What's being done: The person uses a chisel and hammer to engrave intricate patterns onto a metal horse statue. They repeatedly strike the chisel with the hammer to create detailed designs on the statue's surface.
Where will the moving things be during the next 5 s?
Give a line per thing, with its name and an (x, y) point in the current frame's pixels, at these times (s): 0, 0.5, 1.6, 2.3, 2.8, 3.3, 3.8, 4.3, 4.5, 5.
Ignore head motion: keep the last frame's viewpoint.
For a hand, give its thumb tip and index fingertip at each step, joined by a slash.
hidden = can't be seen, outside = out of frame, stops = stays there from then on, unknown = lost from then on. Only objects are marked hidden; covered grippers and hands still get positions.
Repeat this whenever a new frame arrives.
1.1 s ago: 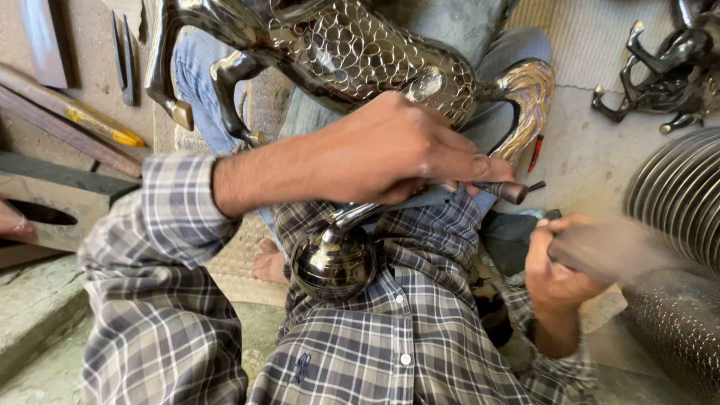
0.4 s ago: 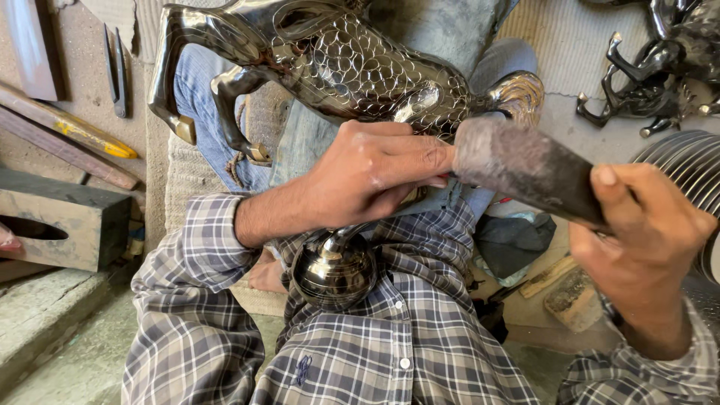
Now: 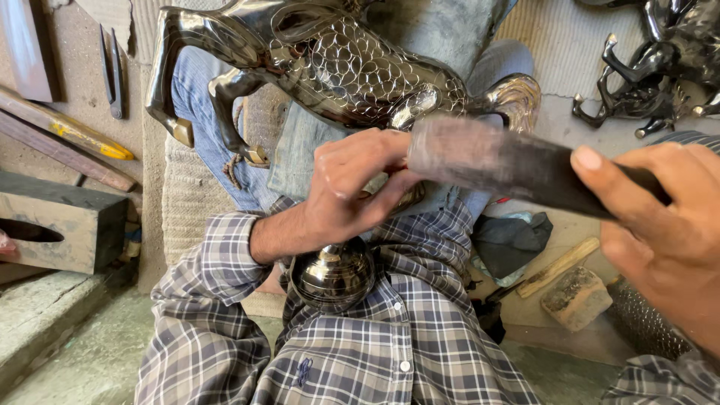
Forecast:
small chisel with red band: hidden (422, 137) hidden hidden (412, 138) (483, 157) (494, 182) (470, 156) (456, 155) (496, 154)
dark wooden striking mallet: (523, 166) (687, 99) (506, 153) (490, 153) (540, 99) (557, 142) (647, 231) (662, 205) (553, 157) (594, 160)
left hand: (421, 166)/(426, 138) (424, 156)/(431, 117) (397, 181)/(354, 151) (394, 194)/(362, 133) (421, 159)/(415, 122) (458, 171)/(497, 140) (439, 172)/(516, 162) (439, 170)/(477, 133) (438, 161)/(476, 124) (462, 165)/(508, 139)
right hand: (614, 200)/(591, 146) (637, 182)/(650, 152) (594, 208)/(536, 160) (611, 173)/(566, 125) (628, 159)/(614, 69) (578, 188)/(620, 139) (565, 227)/(687, 224) (580, 207)/(661, 164) (582, 206)/(636, 157) (557, 207)/(630, 168)

